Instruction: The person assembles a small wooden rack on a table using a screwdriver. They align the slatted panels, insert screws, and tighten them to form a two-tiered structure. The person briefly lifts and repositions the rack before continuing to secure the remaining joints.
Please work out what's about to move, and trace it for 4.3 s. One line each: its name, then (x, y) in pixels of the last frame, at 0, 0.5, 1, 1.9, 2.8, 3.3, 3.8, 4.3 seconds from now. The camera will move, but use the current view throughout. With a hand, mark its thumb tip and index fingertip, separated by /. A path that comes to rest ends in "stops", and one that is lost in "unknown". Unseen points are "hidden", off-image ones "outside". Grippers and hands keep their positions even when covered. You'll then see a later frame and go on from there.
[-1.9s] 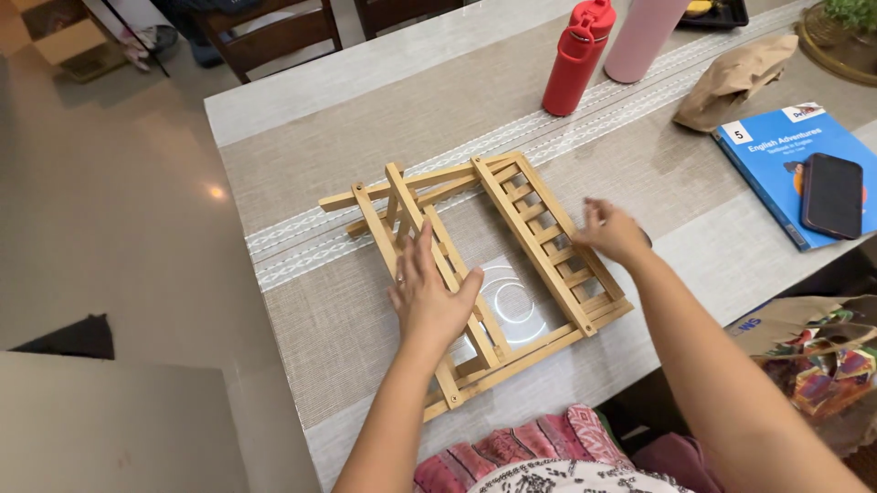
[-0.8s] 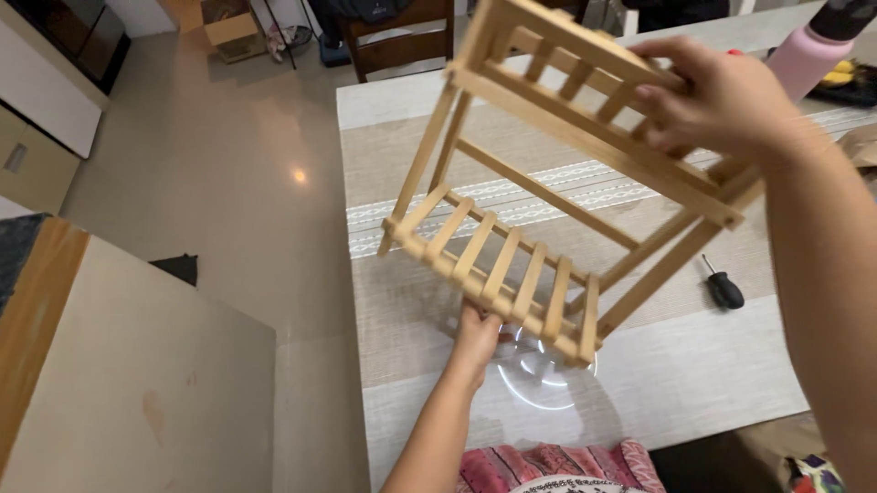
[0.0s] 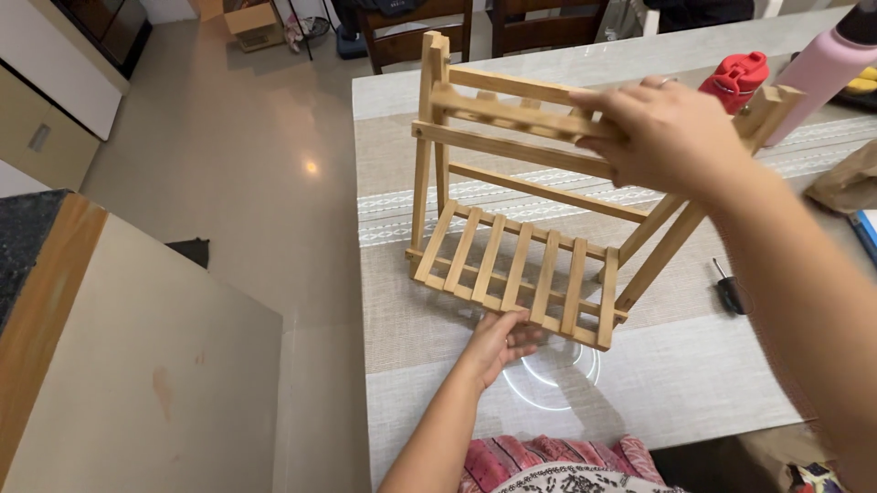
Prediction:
wooden slatted folding rack: (562, 192) (551, 203) (537, 215) (548, 202) (557, 224) (554, 259) (546, 270) (449, 286)
left hand: (520, 312)/(527, 311) (527, 220)/(514, 212) (510, 176)/(532, 173) (442, 207)/(425, 189) (444, 210)/(441, 229) (460, 268)/(429, 264) (438, 317)/(440, 325) (356, 397)/(363, 397)
right hand: (584, 146)/(579, 97) (579, 176)/(563, 135) (582, 210)/(558, 152) (593, 118)/(589, 80) (572, 94)/(564, 84) (552, 145)/(546, 135) (541, 150)/(534, 140) (523, 206)/(509, 213)

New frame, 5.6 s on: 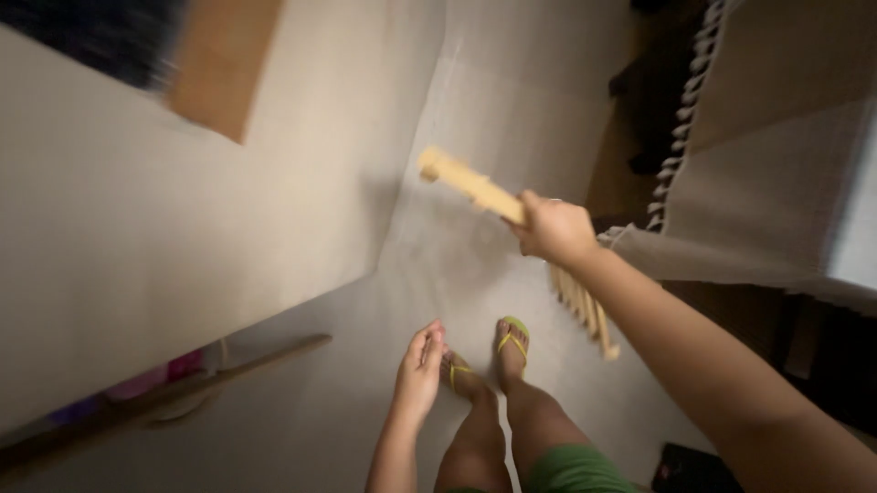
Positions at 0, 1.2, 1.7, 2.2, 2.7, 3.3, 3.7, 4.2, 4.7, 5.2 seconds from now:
wooden slatted folding rack: (534, 240) (559, 223) (578, 152) (591, 162) (639, 143) outside outside (843, 104) (809, 113) (822, 83)
left hand: (437, 336)/(438, 324) (430, 357)/(434, 348) (421, 378)/(431, 370) (427, 379)/(437, 371) (386, 372)/(397, 365) (418, 308)/(432, 303) (500, 274)/(509, 267) (562, 203)/(568, 195) (626, 65)/(627, 55) (726, 124)/(710, 128)
right hand: (510, 226)/(525, 209) (548, 207)/(566, 195) (594, 150)/(626, 146) (640, 143)/(656, 118) (816, 119)/outside outside outside outside outside outside

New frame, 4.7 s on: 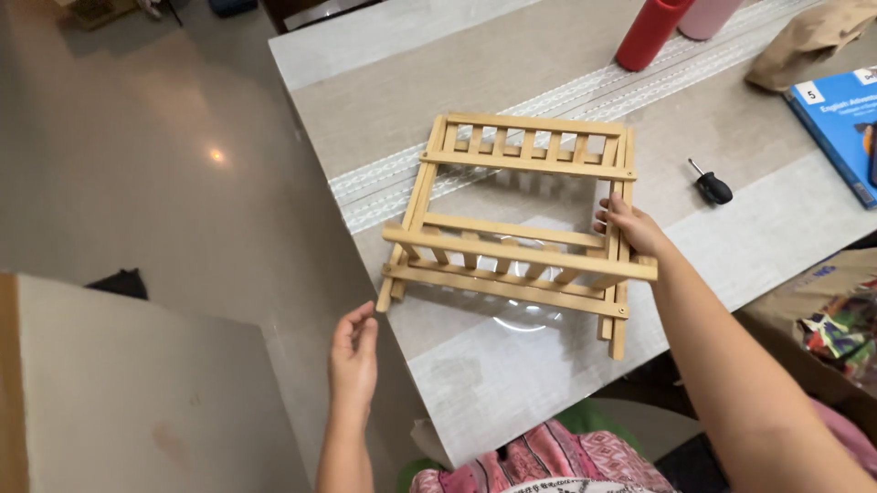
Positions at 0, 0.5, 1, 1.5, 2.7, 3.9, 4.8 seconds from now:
wooden slatted folding rack: (518, 219) (504, 207) (503, 219) (505, 218) (508, 200) (517, 182) (541, 180)
stubby black screwdriver: (711, 186) (711, 186) (711, 186) (711, 186) (711, 186) (702, 206) (593, 263)
left hand: (371, 318)/(371, 305) (463, 293)/(462, 293) (473, 294)/(479, 289) (480, 295)/(482, 287) (503, 277)/(513, 278) (443, 232)/(440, 227) (471, 287)/(464, 279)
right hand: (611, 194)/(598, 203) (594, 172)/(592, 171) (597, 167)/(584, 159) (606, 158)/(591, 151) (679, 179)/(692, 151) (698, 209)/(698, 207) (584, 269)/(589, 249)

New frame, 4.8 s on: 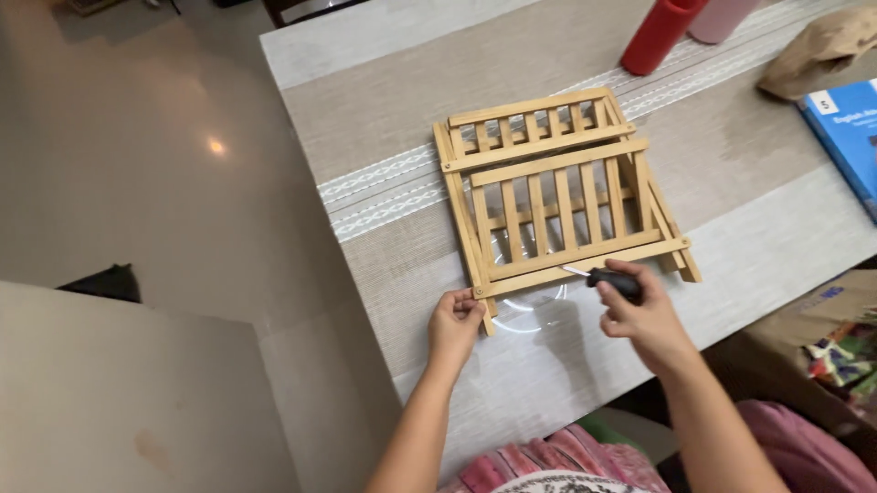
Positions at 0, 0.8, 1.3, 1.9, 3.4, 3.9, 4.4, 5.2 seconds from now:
stubby black screwdriver: (608, 281) (522, 272) (498, 276) (502, 274) (509, 277) (505, 278) (501, 270) (513, 277)
left hand: (482, 307)/(474, 298) (500, 306)/(474, 292) stops
right hand: (603, 290)/(607, 268) (502, 285)/(493, 258) (480, 292)/(488, 257) (464, 285)/(483, 264) (465, 287)/(484, 277) (469, 296)/(480, 279) (471, 284)/(485, 257) (497, 293)/(484, 267)

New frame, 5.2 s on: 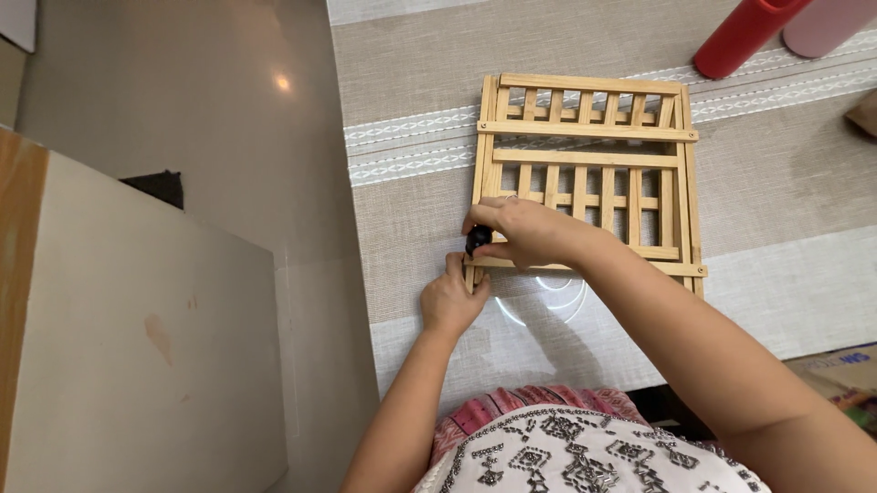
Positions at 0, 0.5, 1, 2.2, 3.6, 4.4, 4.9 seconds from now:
wooden slatted folding rack: (586, 175) (588, 179) (586, 178) (589, 173) (605, 179) stops
left hand: (486, 277)/(462, 259) (490, 278)/(460, 258) (492, 277)/(460, 260) (494, 277)/(464, 258) (484, 257)/(478, 233) (498, 256)/(479, 232) (494, 250)/(493, 199)
right hand: (480, 261)/(475, 233) (475, 259)/(454, 237) (451, 243)/(457, 226) (477, 258)/(459, 228) (481, 257)/(482, 237) (506, 261)/(477, 240) (494, 249)/(483, 224)

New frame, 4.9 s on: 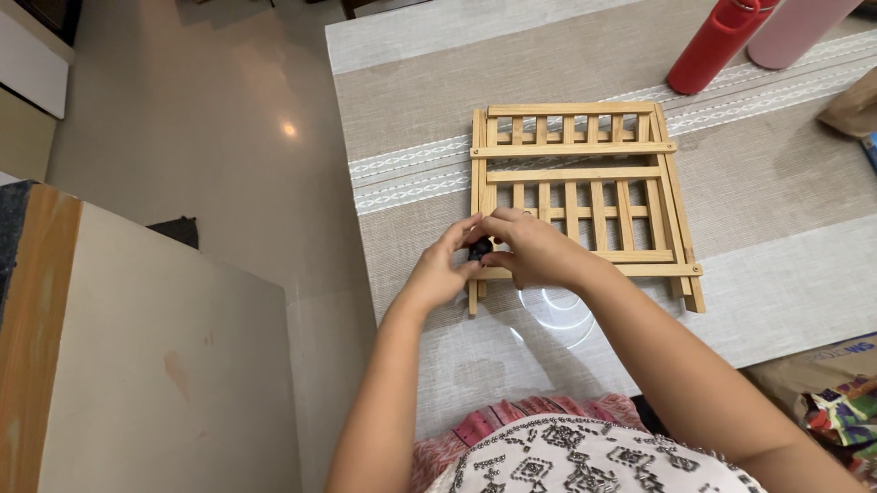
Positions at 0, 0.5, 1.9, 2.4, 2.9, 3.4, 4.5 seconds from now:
left hand: (486, 267)/(483, 219) (494, 278)/(472, 251) (499, 273)/(483, 243) (492, 268)/(465, 259) (482, 265)/(474, 241) (485, 269)/(478, 248) (493, 271)/(479, 252)

